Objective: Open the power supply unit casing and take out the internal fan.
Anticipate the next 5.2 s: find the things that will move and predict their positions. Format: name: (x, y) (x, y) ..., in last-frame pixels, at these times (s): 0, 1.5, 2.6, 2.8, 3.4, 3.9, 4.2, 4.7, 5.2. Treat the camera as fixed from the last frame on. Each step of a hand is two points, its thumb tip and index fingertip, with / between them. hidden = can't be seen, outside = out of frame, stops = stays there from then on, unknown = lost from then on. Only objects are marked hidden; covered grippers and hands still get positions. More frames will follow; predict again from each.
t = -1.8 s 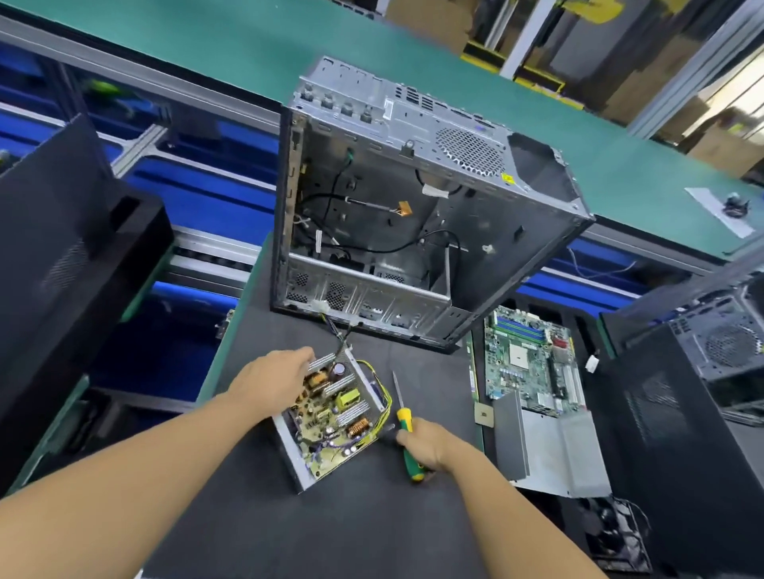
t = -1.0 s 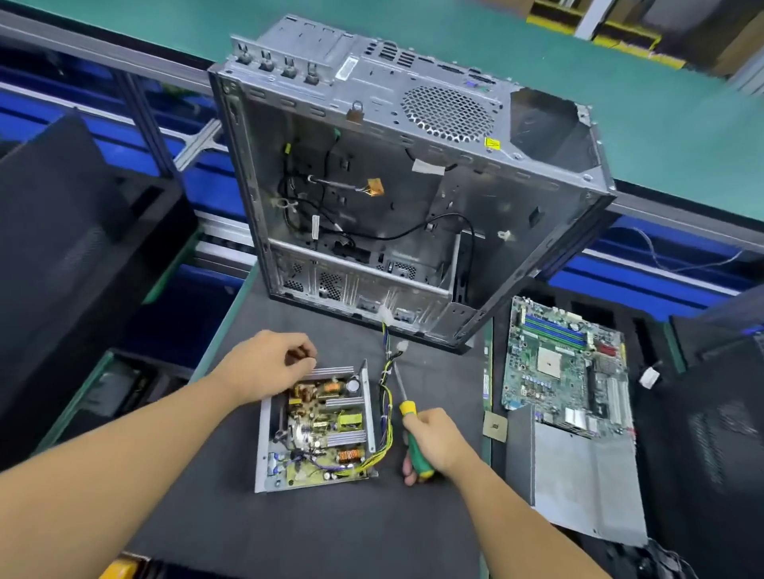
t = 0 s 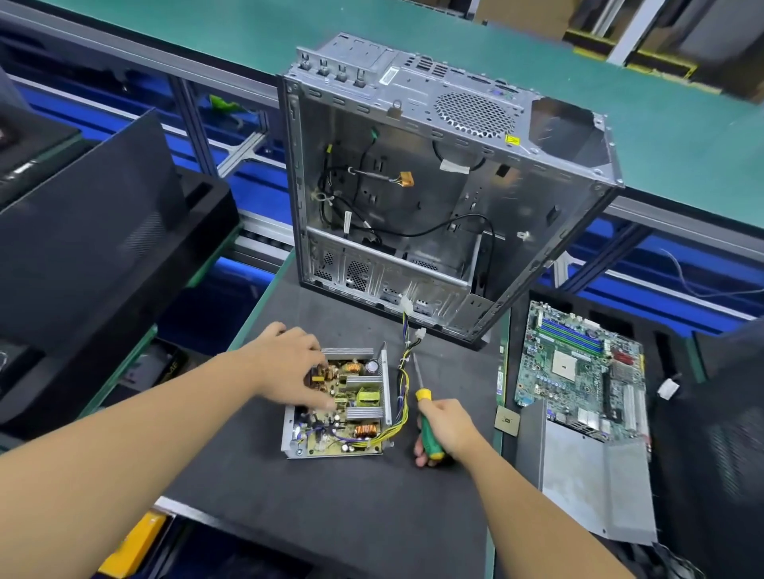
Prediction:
open power supply unit with circuit board: (338, 406) (333, 391) (333, 388) (331, 389) (322, 389) (322, 388) (328, 392) (332, 392) (337, 392)
green and yellow screwdriver: (425, 406) (408, 375) stops
left hand: (334, 404)/(326, 362) (331, 399)/(287, 355) (343, 374)/(327, 387) (347, 367)/(321, 382) (310, 425)/(309, 402) (323, 400)/(311, 391) (322, 357)/(331, 346) (324, 360)/(332, 347) (329, 361)/(338, 347)
right hand: (416, 402)/(420, 425) (355, 347)/(350, 342) (358, 427)/(362, 421) (349, 423)/(350, 421) (360, 418)/(348, 426) (356, 382)/(356, 386) (355, 385)/(359, 390) stops

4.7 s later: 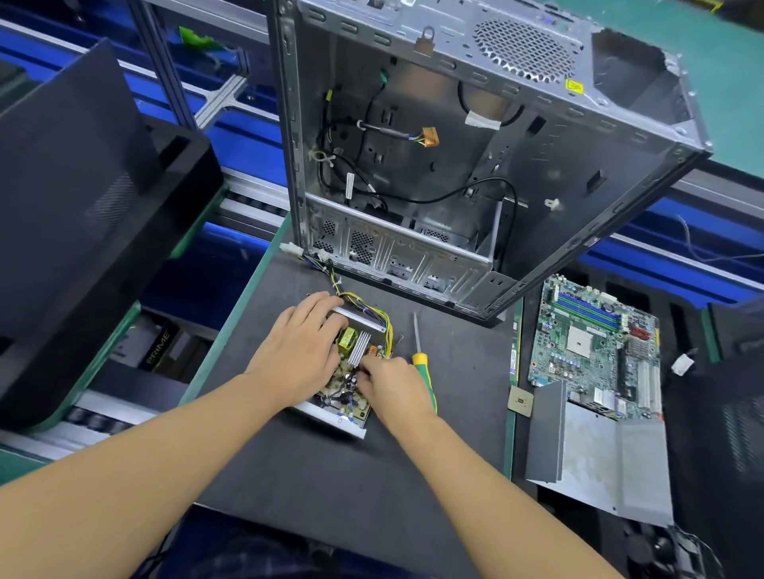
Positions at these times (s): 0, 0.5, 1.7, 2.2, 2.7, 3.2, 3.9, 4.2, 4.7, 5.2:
open power supply unit with circuit board: (338, 375) (342, 375) (326, 373) (309, 357) (314, 360) (317, 365) (336, 360) stops
small black cooling fan: hidden hidden hidden hidden hidden hidden (331, 329) (408, 337) (574, 390) (680, 456)
grey metal power supply cover: (597, 454) (597, 454) (597, 454) (597, 454) (597, 454) (597, 454) (597, 454) (597, 454) (597, 454) (613, 468)
left hand: (330, 345)/(337, 330) (335, 346)/(344, 329) (302, 386)/(294, 390) (271, 339)/(269, 350) (309, 401)/(266, 346) (307, 370)/(274, 305) (339, 276)/(315, 315) (417, 285)/(389, 314) (498, 404)/(465, 406) (562, 449)/(546, 454)
right hand: (365, 369)/(370, 379) (365, 373)/(365, 378) (331, 344)/(342, 348) (336, 358)/(348, 360) (352, 357)/(349, 356) (362, 356)/(356, 351) (390, 295)/(367, 312) (420, 331)/(427, 313) (595, 382)/(596, 368) (706, 460)/(724, 457)

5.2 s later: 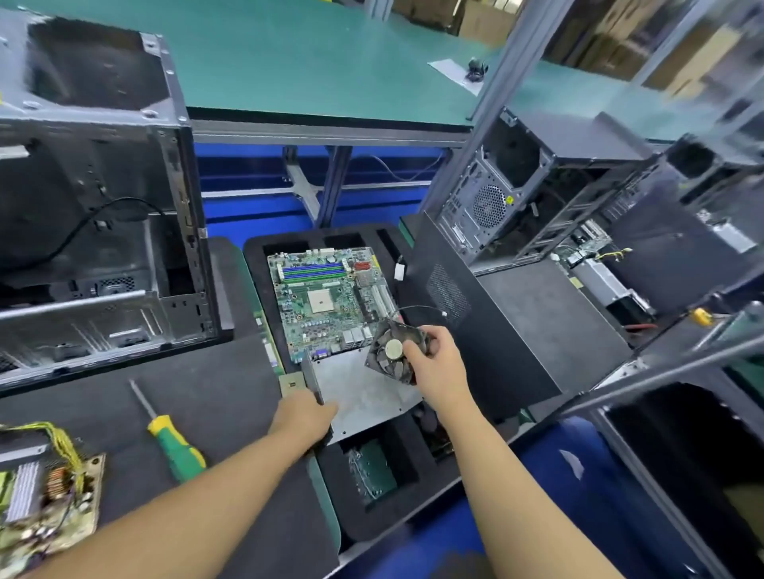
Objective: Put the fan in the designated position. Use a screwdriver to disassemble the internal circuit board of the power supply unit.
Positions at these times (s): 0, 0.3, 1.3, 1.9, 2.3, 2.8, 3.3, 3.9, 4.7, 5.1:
small black cooling fan: (394, 350) (421, 334) (339, 370) (339, 376) (330, 380) (340, 362) (340, 362) (340, 362) hidden hidden
grey metal power supply cover: (362, 392) (361, 436) (290, 455) (287, 463) (286, 461) (343, 418) (367, 404) (370, 401) (370, 401) (369, 411)
left hand: (332, 402)/(316, 418) (303, 414)/(301, 428) (225, 440)/(221, 477) (221, 444)/(219, 476) (221, 445)/(219, 476) (283, 417)/(279, 435) (340, 433)/(325, 444) (2, 404)/(33, 395) (76, 448)/(99, 420) (321, 416)/(341, 393)
right hand: (407, 342)/(414, 332) (435, 326)/(446, 324) (346, 355)/(353, 363) (345, 376)/(346, 377) (321, 363)/(321, 378) (370, 348)/(361, 371) (404, 368)/(407, 372) (169, 369)/(171, 380) (327, 333)/(320, 327) (340, 357)/(325, 356)

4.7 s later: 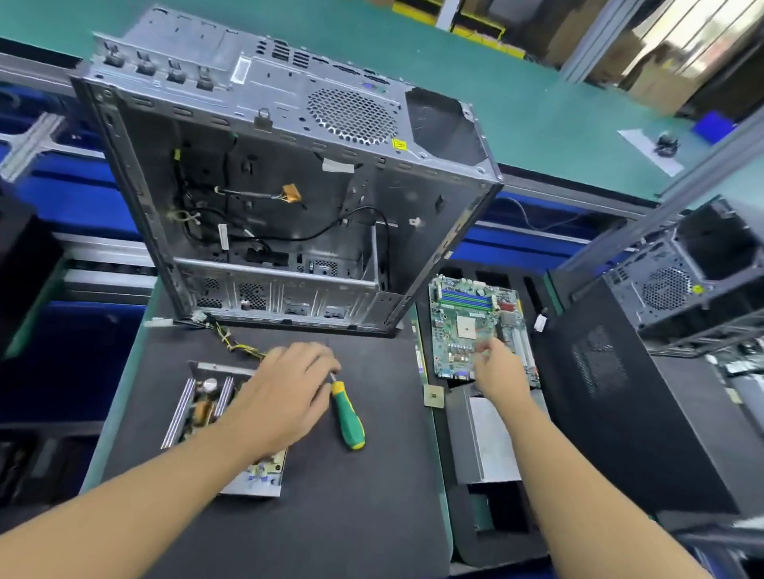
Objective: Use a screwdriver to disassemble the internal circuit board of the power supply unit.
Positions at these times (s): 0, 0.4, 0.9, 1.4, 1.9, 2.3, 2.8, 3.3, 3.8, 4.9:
open power supply unit with circuit board: (223, 427) (223, 427) (223, 427) (223, 427) (223, 427) (223, 427) (226, 439) (229, 434) (228, 438) (240, 441)
green and yellow screwdriver: (343, 400) (343, 400) (343, 400) (343, 400) (343, 400) (343, 400) (328, 366) (344, 387) (333, 381) (345, 381)
small black cooling fan: hidden hidden (461, 399) (487, 390) (488, 448) (496, 446) stops
grey metal power supply cover: (492, 438) (498, 444) (498, 461) (500, 454) (498, 456) (510, 444) stops
left hand: (326, 386)/(335, 371) (469, 432)/(488, 419) (461, 440)/(470, 446) (462, 432)/(469, 438) (453, 422)/(471, 410) (323, 363)/(343, 350) (219, 376)/(245, 348) (197, 409)/(197, 383) (197, 416)/(197, 377) (273, 503)/(282, 370)
right hand: (486, 360)/(478, 353) (481, 385)/(465, 379) (486, 406)/(477, 397) (505, 413)/(514, 398) (506, 427)/(503, 423) (382, 373)/(383, 375) (308, 404)/(311, 400) (340, 410)/(346, 390) (333, 397)/(333, 383) (333, 372)/(347, 356)

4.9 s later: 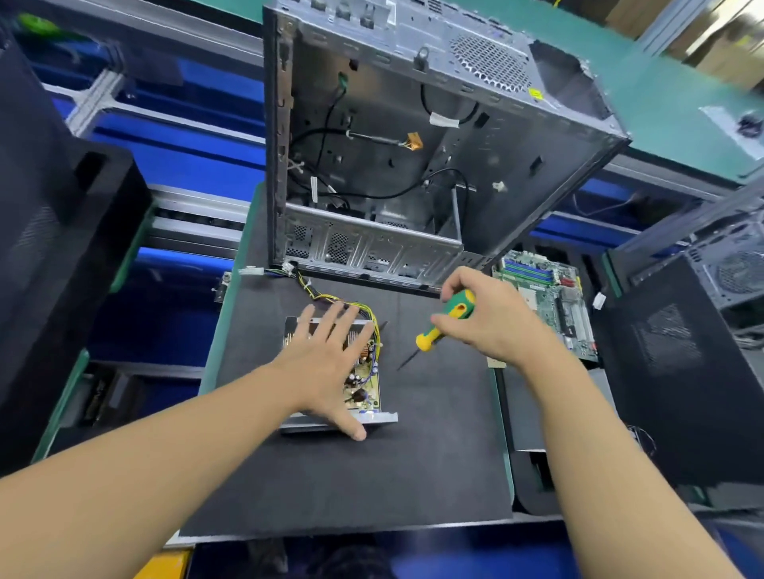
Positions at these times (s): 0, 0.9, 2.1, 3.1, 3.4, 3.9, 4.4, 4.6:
green and yellow screwdriver: (437, 331) (412, 367) (408, 371) (410, 368) (409, 371) (409, 372) (397, 385) (390, 381)
left hand: (368, 434)/(370, 319) (382, 414)/(372, 353) (381, 413)/(372, 352) (382, 412)/(381, 365) stops
right hand: (433, 319)/(448, 304) (405, 357)/(420, 343) (397, 363)/(416, 349) (404, 357)/(420, 344) (404, 360)/(420, 347) (402, 363)/(419, 349) (397, 347)/(416, 352) (381, 362)/(400, 351)

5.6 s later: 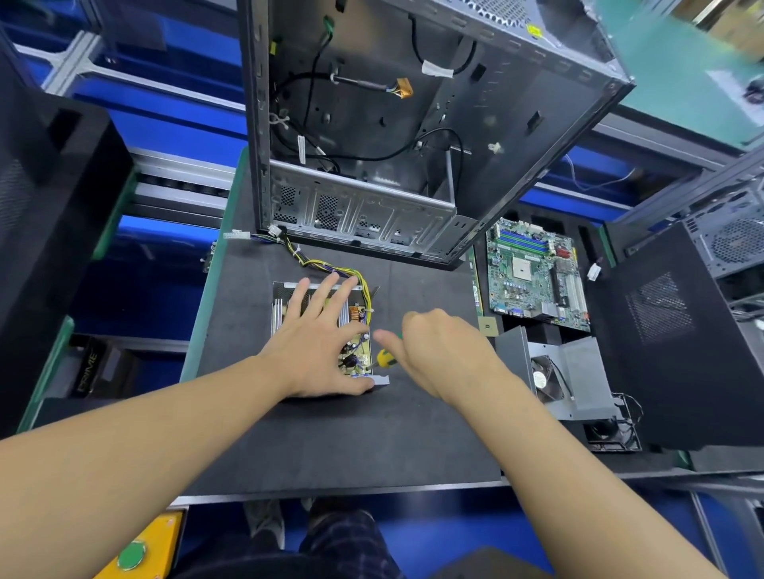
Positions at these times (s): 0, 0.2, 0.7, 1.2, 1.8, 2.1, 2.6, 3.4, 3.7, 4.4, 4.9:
green and yellow screwdriver: (386, 357) (383, 357) (388, 349) (393, 341) (390, 322) (393, 335) (393, 341) (392, 333) (391, 329) (400, 344) (400, 344)
left hand: (374, 379)/(366, 326) (387, 372)/(367, 306) (387, 358)/(390, 359) (382, 365)/(399, 332) (383, 349)/(383, 337) (383, 357)/(387, 350) (394, 365)/(404, 347) (388, 353)/(389, 342) (400, 368)/(392, 335) (395, 370)/(400, 347) (397, 372)/(401, 341)
right hand: (376, 332)/(416, 342) (382, 349)/(392, 331) (386, 326)/(392, 318) (404, 328)/(402, 308) (382, 312)/(414, 321) (410, 328)/(395, 326) (399, 311)/(417, 318) (400, 335)/(388, 318) (383, 308)/(418, 317) (400, 318)/(423, 311) (395, 310)/(420, 323)

